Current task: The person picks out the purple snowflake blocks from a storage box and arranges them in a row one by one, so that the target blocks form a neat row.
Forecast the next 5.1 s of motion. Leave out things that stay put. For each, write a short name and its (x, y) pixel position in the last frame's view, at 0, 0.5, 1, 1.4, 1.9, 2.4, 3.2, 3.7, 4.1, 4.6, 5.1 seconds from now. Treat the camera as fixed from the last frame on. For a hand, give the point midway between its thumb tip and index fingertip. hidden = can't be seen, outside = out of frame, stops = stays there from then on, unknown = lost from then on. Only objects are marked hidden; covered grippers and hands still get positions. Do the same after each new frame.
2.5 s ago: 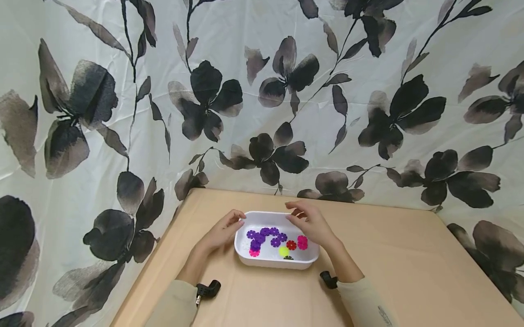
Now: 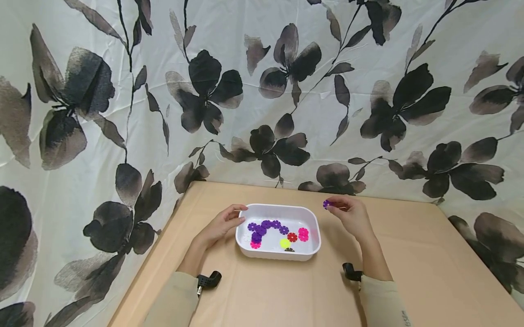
purple snowflake block: (327, 204) (326, 221) (324, 232) stops
right hand: (327, 204) (327, 221) (322, 233) (322, 230) (310, 208) (284, 217) (275, 230) (276, 233) (276, 234) (278, 236) (278, 227)

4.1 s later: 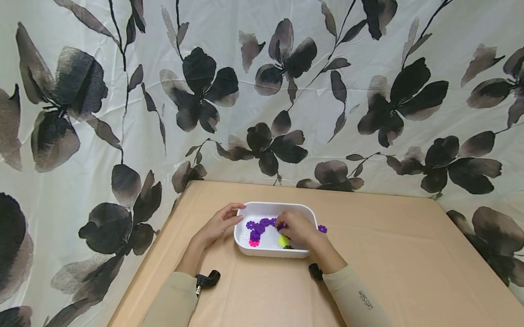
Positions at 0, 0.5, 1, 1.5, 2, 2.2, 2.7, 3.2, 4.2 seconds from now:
purple snowflake block: (282, 226) (283, 227) (283, 220) (311, 204) (329, 217) (331, 222) (332, 226) (336, 232) (336, 232)
right hand: (276, 231) (277, 233) (277, 224) (309, 204) (327, 218) (330, 223) (331, 227) (321, 208) (274, 232)

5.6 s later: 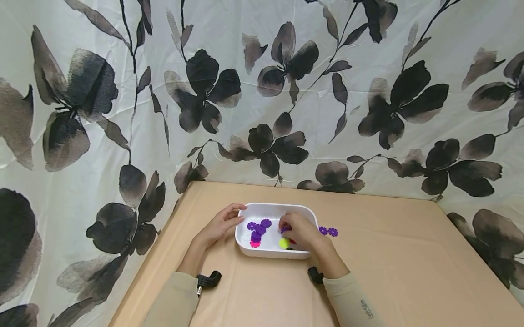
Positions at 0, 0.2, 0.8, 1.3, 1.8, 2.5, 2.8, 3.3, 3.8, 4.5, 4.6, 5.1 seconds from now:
purple snowflake block: (285, 229) (285, 225) (304, 211) (326, 211) (341, 225) (345, 229) stops
right hand: (279, 234) (279, 230) (302, 211) (325, 211) (341, 226) (343, 232) (343, 232) (339, 232) (338, 227) (305, 211) (299, 213) (270, 224)

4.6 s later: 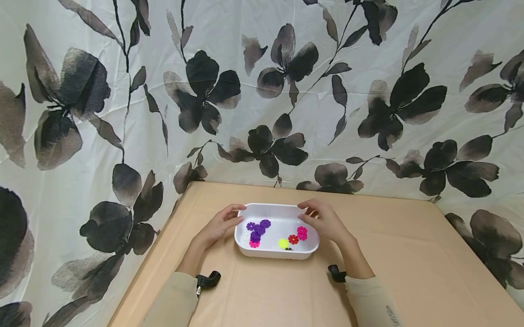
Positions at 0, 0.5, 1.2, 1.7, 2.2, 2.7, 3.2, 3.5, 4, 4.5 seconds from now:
purple snowflake block: (265, 223) (265, 223) (266, 227) (269, 228) (271, 227) (272, 221) (292, 212) (310, 205) (334, 209) (349, 217)
right hand: (298, 214) (269, 226) (263, 230) (266, 231) (267, 231) (266, 225) (287, 214) (307, 207) (332, 210) (347, 217)

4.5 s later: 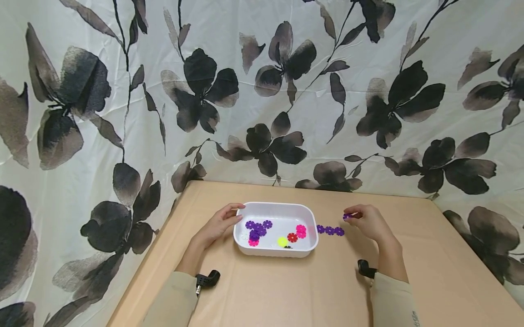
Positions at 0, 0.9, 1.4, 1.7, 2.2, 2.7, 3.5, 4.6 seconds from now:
purple snowflake block: (347, 216) (349, 231) stops
right hand: (345, 217) (348, 233) (347, 229) (333, 211) (294, 209) (262, 224) (258, 237) (261, 228)

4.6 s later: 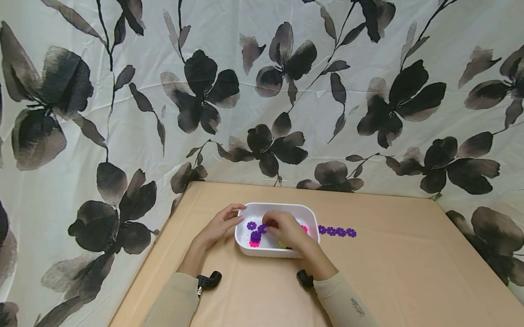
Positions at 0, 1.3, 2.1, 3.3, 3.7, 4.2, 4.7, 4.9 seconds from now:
purple snowflake block: (269, 226) (337, 203) (360, 228) stops
right hand: (262, 228) (339, 202) (359, 228) (357, 223) (333, 202) (297, 208) (281, 221) (276, 223)

